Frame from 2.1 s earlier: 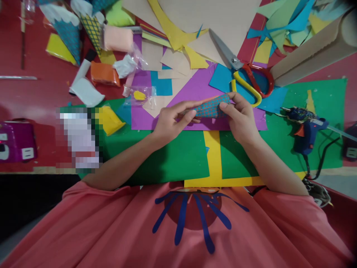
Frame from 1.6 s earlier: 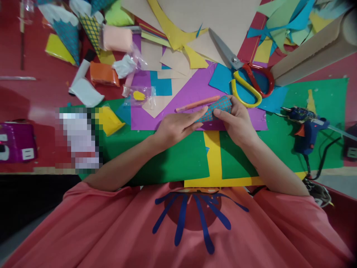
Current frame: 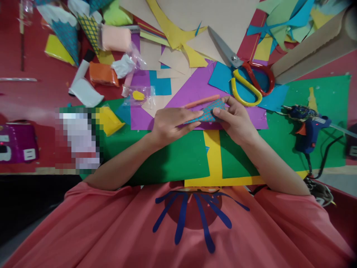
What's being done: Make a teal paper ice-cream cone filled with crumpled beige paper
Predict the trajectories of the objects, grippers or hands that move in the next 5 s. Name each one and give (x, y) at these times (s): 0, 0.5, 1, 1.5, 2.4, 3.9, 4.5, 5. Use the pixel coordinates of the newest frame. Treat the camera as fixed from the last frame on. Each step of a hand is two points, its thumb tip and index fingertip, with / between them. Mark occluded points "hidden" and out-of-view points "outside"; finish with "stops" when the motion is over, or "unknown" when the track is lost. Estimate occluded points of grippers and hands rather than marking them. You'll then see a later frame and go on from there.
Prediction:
teal patterned paper cone: (209, 112) (211, 117) (212, 117) (211, 118) (211, 121) (213, 110) stops
left hand: (199, 123)/(203, 115) (199, 119)/(201, 112) (199, 117)/(203, 116) (198, 118)/(200, 118) (200, 120)/(201, 120) (199, 119)/(200, 108) (200, 120)/(202, 107) (192, 106)/(199, 99)
right hand: (211, 108)/(218, 104) (203, 122)/(201, 109) (203, 120)/(202, 116) (202, 122)/(201, 117) (207, 121)/(207, 121) (208, 114)/(212, 91) (208, 121)/(211, 92) (219, 106)/(217, 89)

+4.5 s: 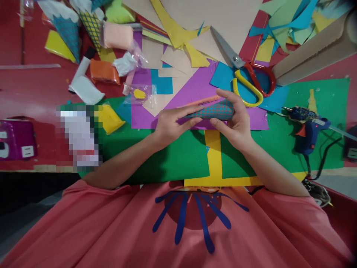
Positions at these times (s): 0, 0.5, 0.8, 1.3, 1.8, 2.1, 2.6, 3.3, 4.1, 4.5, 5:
teal patterned paper cone: (214, 111) (214, 109) (215, 108) (216, 113) (216, 113) (216, 115) (216, 115) (216, 109) (197, 118) (199, 120) (200, 113)
left hand: (202, 120)/(203, 107) (194, 106)/(200, 99) (194, 108)/(203, 101) (197, 115)/(203, 113) (197, 115)/(198, 114) (195, 114)/(197, 114) (195, 112)/(196, 113) (196, 116)/(205, 108) (194, 121)/(191, 116) (189, 123)/(193, 116) (195, 123)/(195, 107)
right hand: (209, 121)/(213, 92) (221, 106)/(219, 89) (222, 105)/(219, 89) (222, 106)/(217, 89) (221, 102)/(217, 90) (219, 104)/(216, 91) (219, 104)/(216, 91) (225, 103)/(222, 89) (218, 120)/(213, 110) (199, 138)/(202, 127) (209, 123)/(206, 122)

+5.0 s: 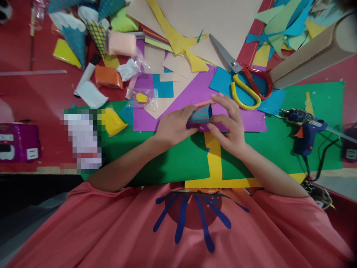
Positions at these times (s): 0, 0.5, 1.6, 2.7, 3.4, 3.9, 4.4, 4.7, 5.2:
teal patterned paper cone: (200, 115) (205, 128) (204, 127) (197, 125) (196, 128) stops
scissors with red and yellow handles: (240, 72) (240, 72) (240, 72) (239, 71) (270, 65) (256, 113) (244, 155) (242, 155) (241, 154)
left hand: (195, 126)/(195, 110) (204, 122)/(206, 113) (210, 131)/(211, 115) (207, 127)/(210, 128) (208, 127)/(211, 132) (211, 133)/(211, 138) (209, 134)/(208, 135) (210, 130)/(207, 133) (208, 128)/(206, 132)
right hand: (209, 125)/(205, 125) (215, 120)/(212, 124) (211, 122)/(209, 125) (236, 88)/(249, 61) (268, 90)/(264, 73) unknown

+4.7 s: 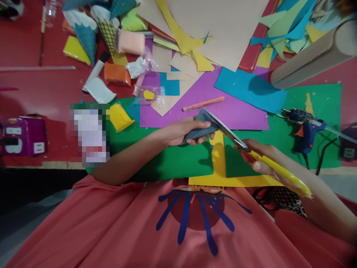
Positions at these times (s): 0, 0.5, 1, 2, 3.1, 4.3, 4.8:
scissors with red and yellow handles: (248, 150) (246, 149) (244, 149) (244, 149) (247, 150) (241, 122) (243, 139)
left hand: (216, 126)/(212, 129) (214, 125)/(212, 129) (213, 125)/(211, 129) (214, 126)/(210, 130) (210, 120)/(213, 128) (203, 128)/(214, 130) (202, 130)/(214, 135)
right hand: (249, 166)/(241, 157) (246, 161)/(239, 156) (244, 160)/(234, 154) (245, 163)/(232, 153) (256, 169)/(237, 156) (235, 133)/(231, 119) (238, 151)/(230, 142)

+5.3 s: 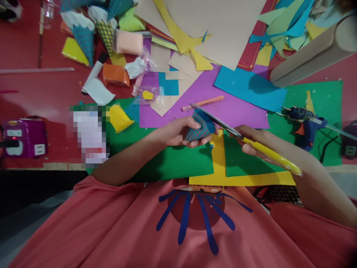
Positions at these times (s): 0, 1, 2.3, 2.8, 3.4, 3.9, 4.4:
teal patterned paper cone: (200, 127) (200, 128) (189, 91) (178, 73) stops
scissors with red and yellow handles: (242, 138) (243, 137) (245, 72) (246, 68) stops
beige paper roll: (313, 51) (313, 51) (313, 51) (313, 51) (260, 98) (221, 120) (240, 109)
beige paper sheet: hidden hidden hidden hidden hidden (192, 115) (196, 109)
left hand: (202, 128)/(214, 135) (200, 126)/(215, 137) (179, 96)/(190, 85) (193, 104)/(199, 90) (203, 109)/(204, 100) (203, 104)/(197, 103) (182, 88)/(186, 91)
right hand: (238, 149)/(232, 143) (239, 146)/(230, 141) (257, 84)/(257, 72) unknown

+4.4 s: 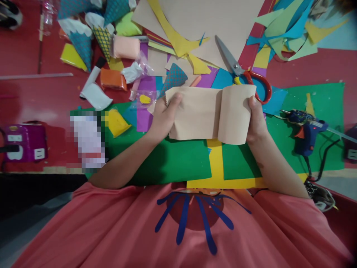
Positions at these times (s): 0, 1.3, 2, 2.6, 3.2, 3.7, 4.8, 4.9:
beige paper roll: (236, 114) (250, 106) (239, 108) (244, 114) (249, 114) (235, 129) (230, 130) (231, 129)
beige paper sheet: (194, 113) (205, 105) stops
beige paper sheet: hidden hidden (192, 113) (198, 112) (204, 119) (195, 131) (200, 142) (199, 140)
left hand: (178, 92)/(183, 94) (196, 112)/(193, 99) (170, 90)/(171, 103) (186, 97)/(187, 96) (192, 114)/(193, 117) (184, 97)/(187, 94) (208, 129)/(205, 133) (208, 128)/(205, 132)
right hand: (247, 94)/(227, 99) (276, 83)/(241, 82) (256, 90)/(236, 91) (261, 93)/(232, 97) (265, 99)/(245, 107) (247, 112)/(223, 112) (242, 106)/(223, 104) (244, 104)/(223, 104)

